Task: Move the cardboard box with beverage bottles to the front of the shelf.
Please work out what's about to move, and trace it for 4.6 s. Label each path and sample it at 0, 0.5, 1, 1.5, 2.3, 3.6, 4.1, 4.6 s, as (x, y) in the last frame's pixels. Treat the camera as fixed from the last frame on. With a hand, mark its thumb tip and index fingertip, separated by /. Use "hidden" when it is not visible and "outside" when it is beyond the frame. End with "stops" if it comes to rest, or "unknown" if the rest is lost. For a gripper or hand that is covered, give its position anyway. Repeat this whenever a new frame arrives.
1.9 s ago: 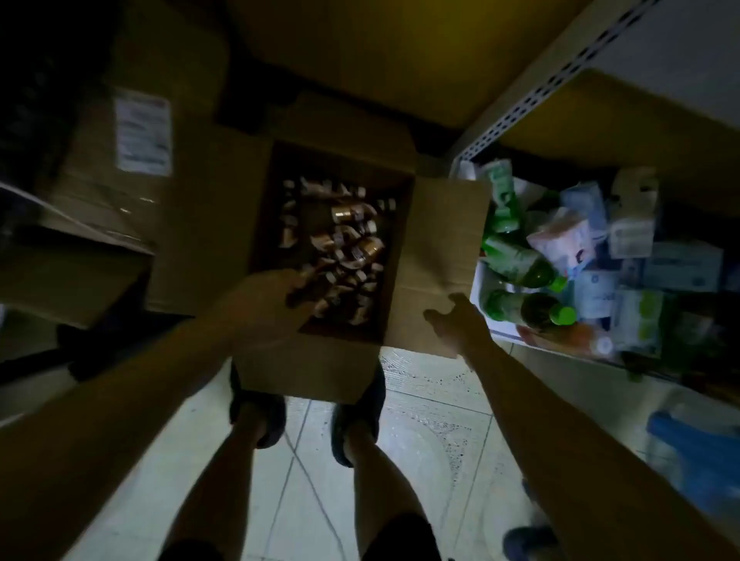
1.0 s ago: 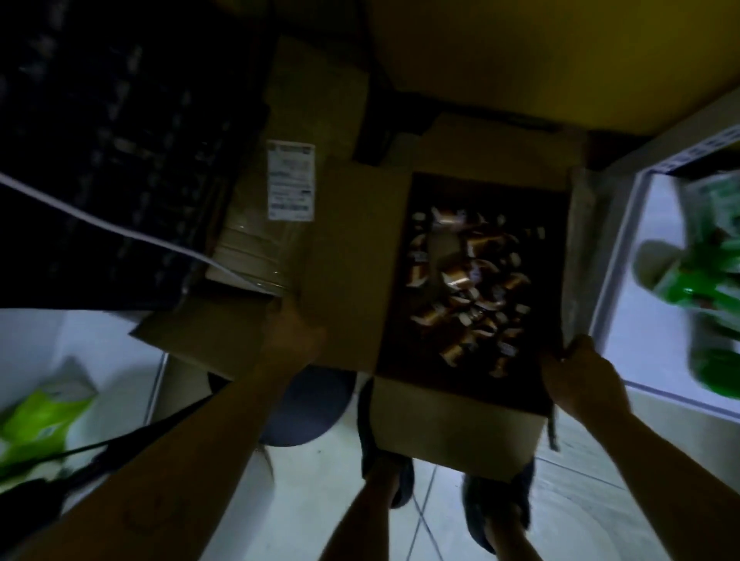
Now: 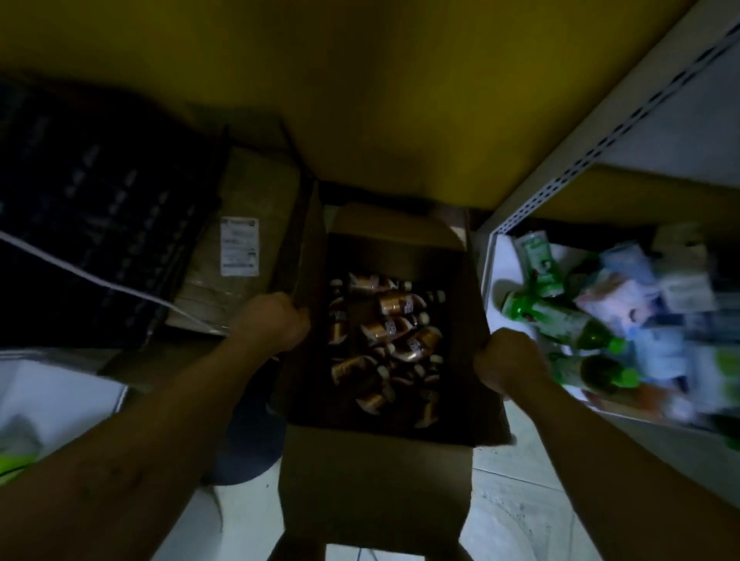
open cardboard box: (387, 341) outside hidden hidden hidden outside outside outside
left hand: (303, 306)/(286, 319) outside/(17, 558) unknown
right hand: (481, 351)/(490, 360) outside unknown

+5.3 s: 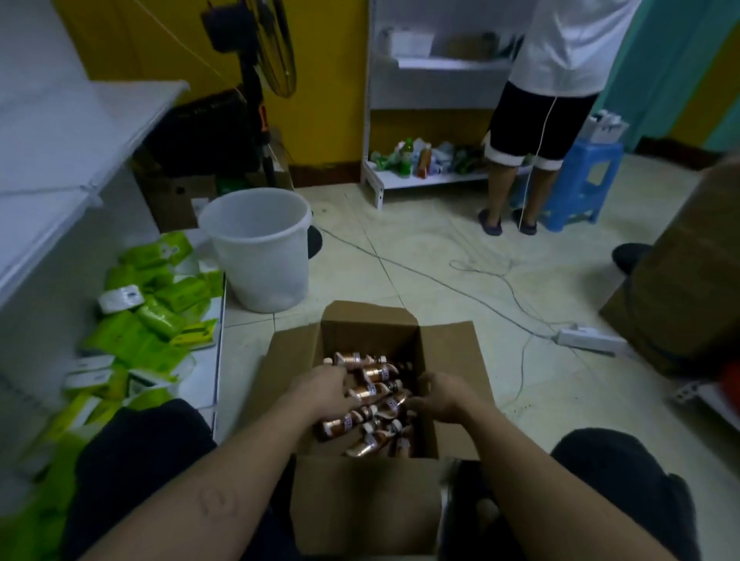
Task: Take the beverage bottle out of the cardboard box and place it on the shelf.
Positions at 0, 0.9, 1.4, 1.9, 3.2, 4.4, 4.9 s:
brown Nescafe bottle: (345, 423) (354, 420) (336, 374) (225, 181) hidden hidden hidden
brown Nescafe bottle: (404, 441) (406, 436) (381, 374) (287, 186) hidden hidden hidden
left hand: (361, 398)/(350, 391) (344, 437)/(337, 411) (346, 391)/(332, 388) (258, 232)/(224, 200) unknown
right hand: (404, 400)/(412, 386) (389, 455)/(413, 445) (370, 391)/(393, 371) (287, 235)/(295, 181) unknown

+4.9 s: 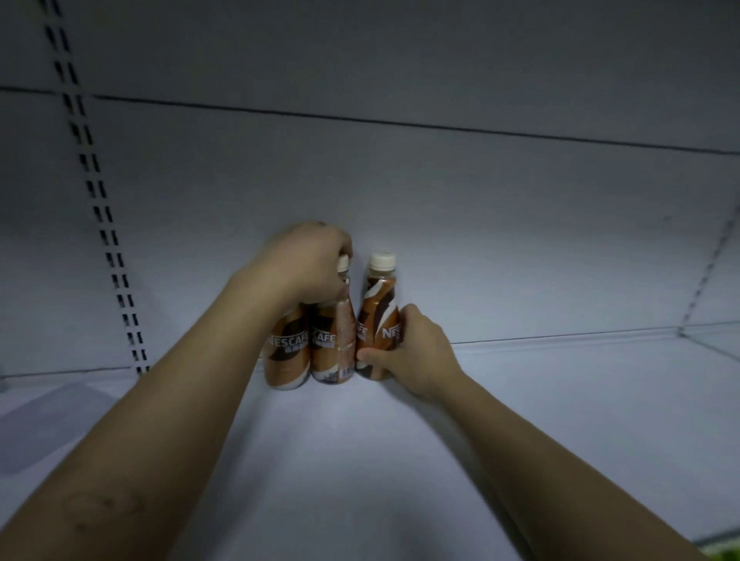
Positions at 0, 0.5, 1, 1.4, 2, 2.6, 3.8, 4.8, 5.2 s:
brown Nescafe bottle: (333, 330) (317, 305) stops
brown Nescafe bottle: (378, 318) (405, 320) stops
brown Nescafe bottle: outside outside outside outside outside outside outside (434, 321) (423, 323)
brown Nescafe bottle: outside outside outside outside outside outside outside (485, 321) (463, 315)
left hand: (345, 286)/(350, 257) (563, 363)/(569, 295) outside outside outside outside outside (465, 290)/(458, 251) (441, 288)/(438, 263)
right hand: (356, 355)/(387, 328) (552, 387)/(593, 307) outside unknown

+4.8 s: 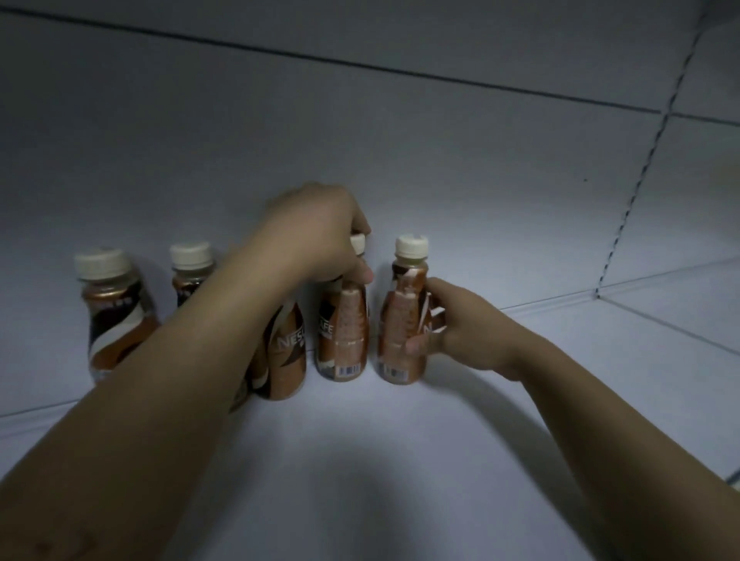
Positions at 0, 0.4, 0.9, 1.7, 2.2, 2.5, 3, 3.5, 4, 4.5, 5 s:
brown Nescafe bottle: (404, 312) (378, 306) (390, 312) stops
brown Nescafe bottle: outside outside outside outside outside outside outside outside outside outside (536, 318)
brown Nescafe bottle: outside outside outside outside outside outside outside outside outside outside (619, 333)
left hand: (376, 277)/(368, 229) (348, 277)/(343, 246) (421, 251)/(396, 208) outside outside outside outside outside outside outside (571, 350)/(571, 280)
right hand: (403, 345)/(400, 304) (378, 333)/(385, 294) (395, 326)/(434, 251) outside outside outside outside outside outside outside (593, 382)/(615, 333)

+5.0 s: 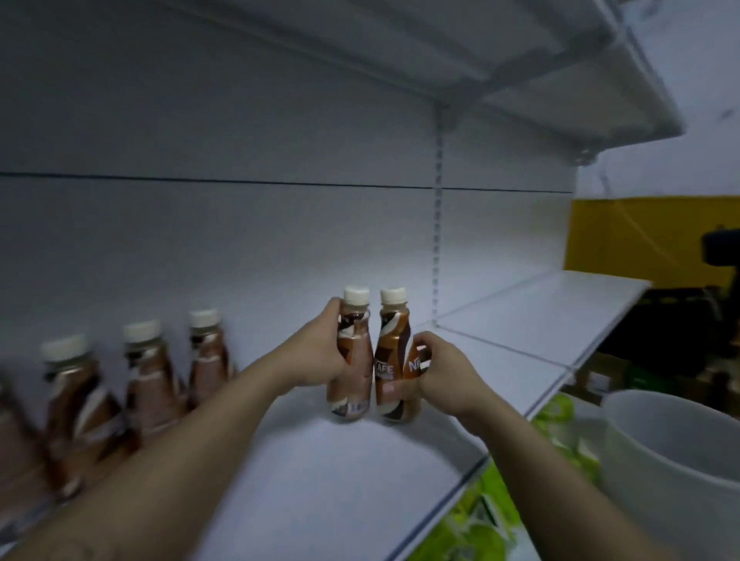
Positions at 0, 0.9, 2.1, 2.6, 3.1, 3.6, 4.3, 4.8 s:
brown Nescafe bottle: (350, 356) (257, 370) hidden hidden hidden hidden hidden (256, 346)
brown Nescafe bottle: (395, 356) (290, 345) hidden hidden hidden hidden hidden (298, 351)
brown Nescafe bottle: outside outside outside outside outside outside outside (463, 330)
brown Nescafe bottle: outside outside outside outside outside outside outside (514, 338)
left hand: (364, 378)/(362, 322) (255, 321)/(254, 298) outside/(703, 492) outside outside outside outside (489, 368)/(474, 301)
right hand: (382, 400)/(400, 356) (281, 380)/(304, 342) outside outside outside outside outside (494, 375)/(521, 338)

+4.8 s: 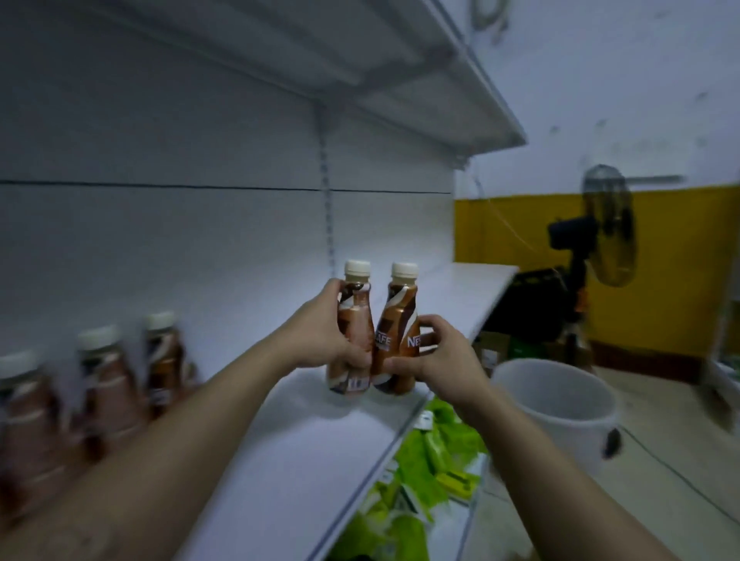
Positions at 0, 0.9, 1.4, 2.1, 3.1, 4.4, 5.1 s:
brown Nescafe bottle: (351, 330) (209, 365) (210, 370) (208, 351) stops
brown Nescafe bottle: (398, 331) (246, 343) (244, 342) (252, 328) (200, 350) stops
left hand: (376, 365)/(359, 299) (211, 308)/(200, 290) (209, 317)/(196, 285) (136, 360)/(124, 294) outside outside outside
right hand: (383, 370)/(405, 329) (247, 374)/(249, 344) (233, 377)/(266, 324) (222, 341)/(241, 309) outside outside outside

